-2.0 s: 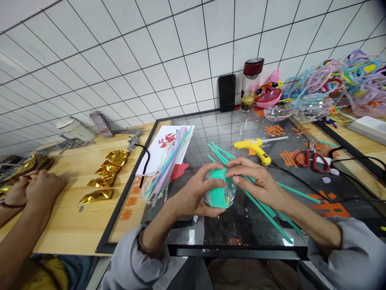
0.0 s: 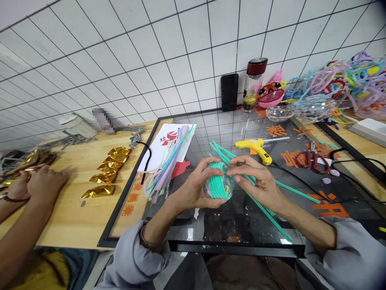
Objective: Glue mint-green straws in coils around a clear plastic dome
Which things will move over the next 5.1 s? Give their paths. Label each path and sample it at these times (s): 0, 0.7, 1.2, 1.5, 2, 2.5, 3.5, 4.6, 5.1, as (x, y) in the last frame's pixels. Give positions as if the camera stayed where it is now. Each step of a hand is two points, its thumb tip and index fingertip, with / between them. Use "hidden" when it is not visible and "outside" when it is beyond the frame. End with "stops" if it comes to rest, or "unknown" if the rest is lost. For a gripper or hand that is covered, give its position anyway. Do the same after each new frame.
yellow hot glue gun: (255, 145) (254, 144) (254, 143) (261, 135) (255, 147) (255, 149) (252, 152) stops
left hand: (225, 203)/(225, 177) (228, 215)/(223, 176) (224, 202)/(221, 170) (224, 200)/(220, 168) stops
right hand: (236, 177)/(227, 176) (255, 149)/(263, 147) (252, 148)/(262, 148) (258, 145)/(266, 137) (255, 154)/(260, 151) (256, 155)/(262, 157) (257, 156)/(256, 155) stops

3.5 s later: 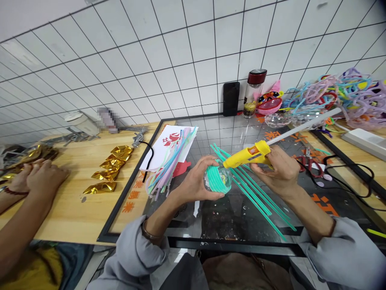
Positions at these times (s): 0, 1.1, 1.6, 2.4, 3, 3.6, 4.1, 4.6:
right hand: (255, 158)/(254, 158) (257, 158)/(257, 160) (257, 158)/(256, 158) (255, 158)/(256, 161) (257, 157)/(263, 166) (257, 159)/(256, 161) stops

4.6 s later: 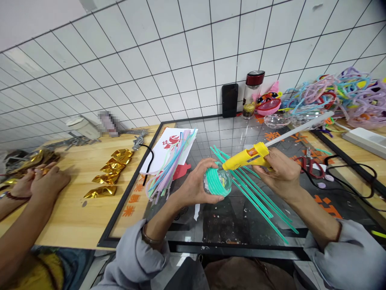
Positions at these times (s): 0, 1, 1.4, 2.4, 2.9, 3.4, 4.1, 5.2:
yellow hot glue gun: (250, 155) (250, 155) (250, 156) (250, 156) (250, 156) (254, 148) (259, 147) (248, 151)
mint-green straw: hidden hidden hidden hidden hidden hidden (262, 176) (298, 151)
right hand: (259, 160)/(258, 164) (257, 161)/(259, 166) (258, 161)/(257, 164) (259, 162)/(257, 164) (257, 162)/(261, 169) (254, 156)/(265, 162) (265, 153)/(269, 149) (275, 129)/(278, 126)

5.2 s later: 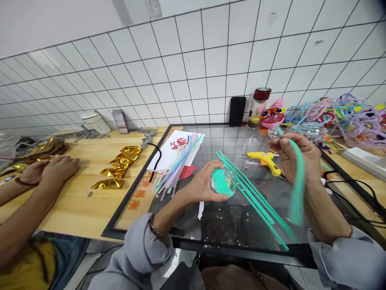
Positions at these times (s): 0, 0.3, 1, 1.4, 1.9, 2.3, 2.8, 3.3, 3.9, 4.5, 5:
mint-green straw: (299, 161) (291, 155) (278, 144) (276, 132) (301, 139) (275, 130) (303, 138) (273, 215) (258, 231) stops

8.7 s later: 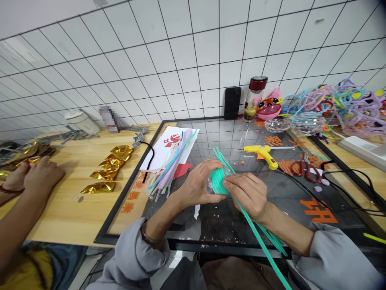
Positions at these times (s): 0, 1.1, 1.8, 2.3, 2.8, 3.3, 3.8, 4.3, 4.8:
left hand: (226, 197)/(224, 170) (225, 197)/(223, 170) (227, 200)/(225, 172) (227, 210)/(225, 172) (226, 201)/(225, 172) stops

